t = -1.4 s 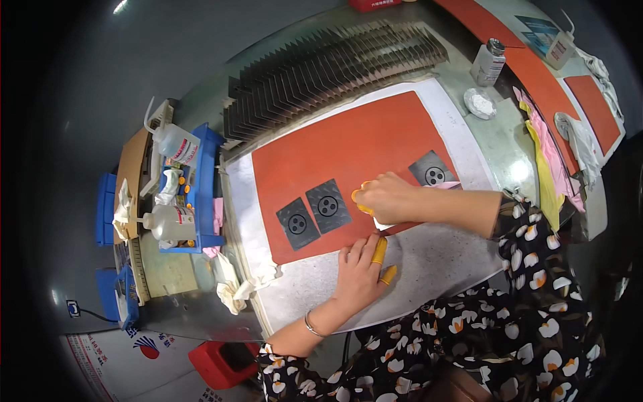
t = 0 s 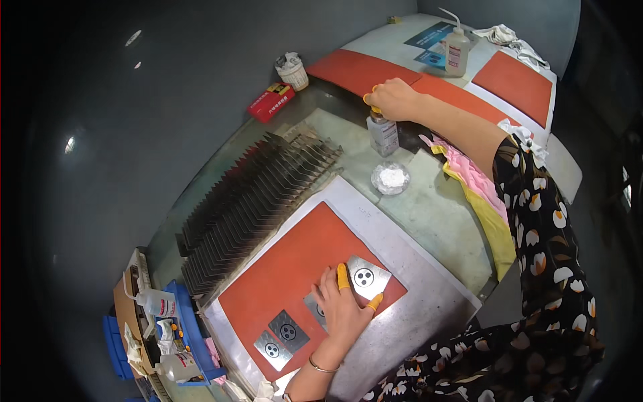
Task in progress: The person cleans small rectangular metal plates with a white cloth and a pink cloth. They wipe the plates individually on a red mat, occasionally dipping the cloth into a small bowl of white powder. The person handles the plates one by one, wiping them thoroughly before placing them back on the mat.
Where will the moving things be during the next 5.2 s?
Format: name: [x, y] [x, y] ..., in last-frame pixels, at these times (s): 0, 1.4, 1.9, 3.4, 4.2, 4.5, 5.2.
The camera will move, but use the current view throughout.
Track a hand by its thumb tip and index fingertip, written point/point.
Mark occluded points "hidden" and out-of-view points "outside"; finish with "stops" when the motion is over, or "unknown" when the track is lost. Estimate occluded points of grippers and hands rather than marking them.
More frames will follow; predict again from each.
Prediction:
pink cloth-wrapped polishing pad: [378, 109] [396, 164] [388, 229] [314, 334] [309, 321] [296, 312] [302, 294]
rectangular metal plate: [288, 332] [288, 332] [288, 332] [297, 329] [299, 329] stops
left hand: [378, 297]/[342, 268] [325, 338]/[299, 313] [310, 346]/[269, 317] [268, 354]/[251, 344] [267, 355]/[255, 348] [266, 355]/[262, 355] [265, 356]/[256, 350]
right hand: [383, 108]/[380, 103] [404, 165]/[398, 161] [380, 240]/[381, 231] [321, 335]/[316, 333] [316, 322]/[312, 320] [300, 314]/[296, 311] [309, 296]/[305, 294]

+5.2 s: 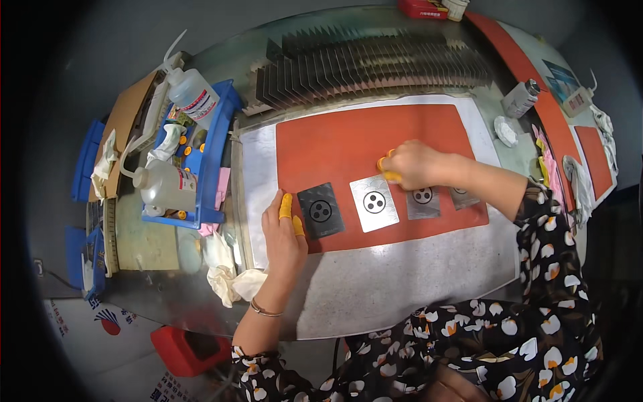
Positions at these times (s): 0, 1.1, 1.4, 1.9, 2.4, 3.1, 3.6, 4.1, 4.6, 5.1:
pink cloth-wrapped polishing pad: [389, 170] [386, 196] [378, 217] [444, 219] [547, 98] [534, 99] [508, 132] [508, 132] [511, 133] [515, 139]
left hand: [295, 220]/[290, 206] [293, 222]/[288, 197] [292, 221]/[288, 201] [285, 225]/[285, 198] [281, 219]/[278, 198] [278, 220]/[272, 201] [277, 219]/[269, 200] [276, 219]/[272, 201] [281, 218]/[279, 197] [288, 215]/[287, 191]
right hand: [397, 176]/[392, 172] [397, 203]/[393, 200] [385, 221]/[384, 218] [441, 221]/[443, 218] [549, 102]/[548, 99] [536, 107]/[537, 101] [508, 136]/[509, 131] [508, 136]/[507, 130] [513, 138]/[509, 130] [515, 141]/[515, 142]

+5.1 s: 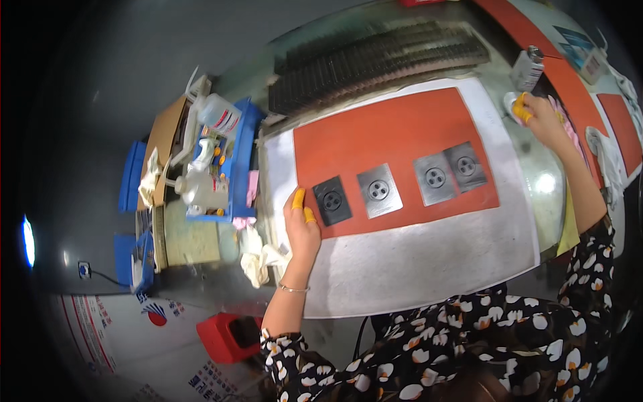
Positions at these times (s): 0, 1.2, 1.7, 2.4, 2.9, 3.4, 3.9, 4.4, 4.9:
pink cloth-wrapped polishing pad: [518, 110] [337, 221] [348, 201] [325, 188] [352, 173] [336, 180] [333, 189] [347, 206] [345, 219]
rectangular metal plate: [333, 201] [324, 203] [324, 206] [329, 209] [325, 206] [325, 206] [320, 207] [317, 209] [312, 209]
left hand: [305, 211]/[302, 191] [309, 220]/[304, 201] [309, 220]/[304, 200] [316, 223]/[312, 213] [311, 222]/[306, 204] [315, 222]/[310, 207] [310, 222]/[304, 202] stops
right hand: [518, 112]/[520, 113] [342, 222]/[340, 219] [354, 206]/[349, 201] [328, 191]/[325, 186] [356, 176]/[352, 173] [337, 186]/[337, 179] [340, 191]/[336, 187] [355, 210]/[349, 208] [350, 221]/[346, 219]

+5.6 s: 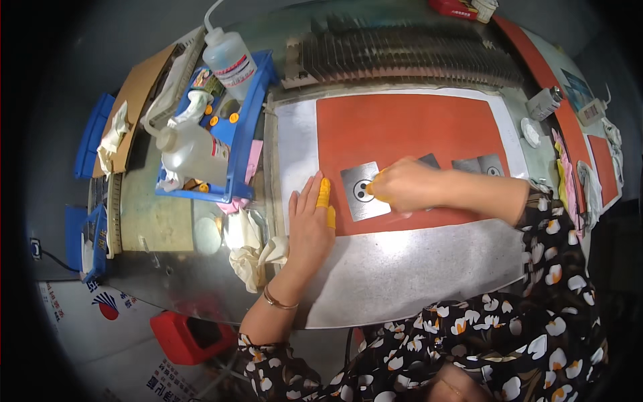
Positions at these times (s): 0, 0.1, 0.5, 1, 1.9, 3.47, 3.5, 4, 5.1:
pink cloth-wrapped polishing pad: [380, 189] [386, 184] [350, 175] [501, 178] [431, 210] [524, 177] [529, 180] [566, 104] [538, 138]
rectangular metal plate: [427, 166] [427, 166] [427, 166] [427, 166] [418, 193] [433, 196] [434, 200] [415, 182] [426, 192]
rectangular metal plate: [491, 169] [491, 169] [491, 169] [491, 169] [491, 169] [491, 169] [491, 169] [491, 169] [506, 185]
left hand: [327, 209]/[325, 185] [330, 207]/[329, 182] [329, 210]/[328, 183] [419, 218]/[400, 156] [324, 215]/[323, 190] [435, 218]/[427, 171] [447, 217]/[441, 167] [449, 215]/[444, 159] [476, 218]/[484, 183]
right hand: [387, 195]/[381, 192] [388, 193]/[381, 187] [355, 182]/[352, 177] [497, 176]/[498, 175] [437, 218]/[435, 214] [524, 151]/[518, 152] [531, 155]/[524, 157] [566, 105]/[568, 102] [539, 139]/[539, 135]

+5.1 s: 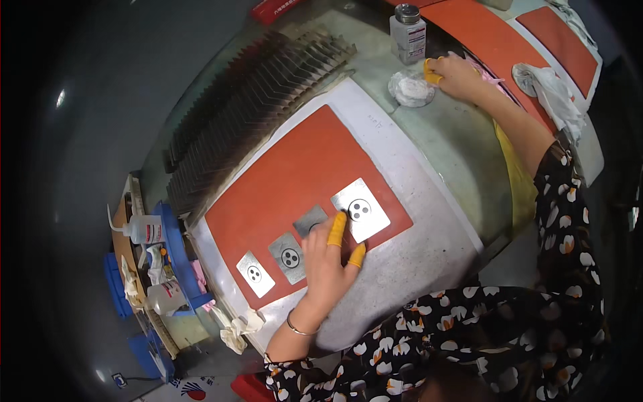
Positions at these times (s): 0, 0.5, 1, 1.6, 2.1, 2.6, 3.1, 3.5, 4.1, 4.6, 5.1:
pink cloth-wrapped polishing pad: [431, 75] [370, 216] [370, 230] [356, 187] [343, 228] [323, 252] [305, 214] [335, 278] [527, 50] [547, 67] [547, 67]
white cloth-wrapped wiping pad: [551, 96] [551, 96] [551, 96] [551, 96] [551, 96] [551, 96] [551, 96] [551, 96] [551, 96] [541, 98] [616, 156]
rectangular metal plate: [312, 225] [312, 225] [312, 225] [312, 225] [312, 225] [312, 237] [320, 235] [311, 241] stops
left hand: [361, 249]/[342, 216] [378, 273]/[363, 247] [374, 275]/[363, 255] [380, 275]/[363, 251] [347, 286]/[330, 268] [347, 293]/[331, 275] [348, 297]/[333, 280] [341, 303]/[320, 266] [372, 313]/[360, 290] [362, 305]/[357, 282] [367, 308]/[362, 287]
right hand: [431, 77]/[431, 71] [375, 222]/[377, 215] [376, 235]/[377, 229] [366, 189]/[361, 186] [347, 228]/[345, 222] [333, 252]/[334, 247] [318, 212]/[316, 208] [326, 284]/[326, 271] [519, 58]/[520, 54] [500, 59]/[498, 47] [585, 112]/[589, 95]

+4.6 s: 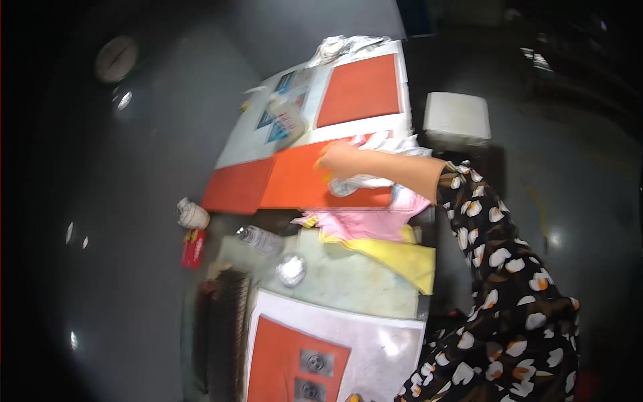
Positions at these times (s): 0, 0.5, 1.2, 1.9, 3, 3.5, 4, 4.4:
white cloth-wrapped wiping pad: [364, 181] [414, 170] outside outside outside outside outside outside
left hand: outside/[353, 393] outside/[356, 395] outside outside outside outside outside outside
right hand: [329, 179]/[322, 171] [383, 158]/[372, 142] outside outside outside outside outside outside

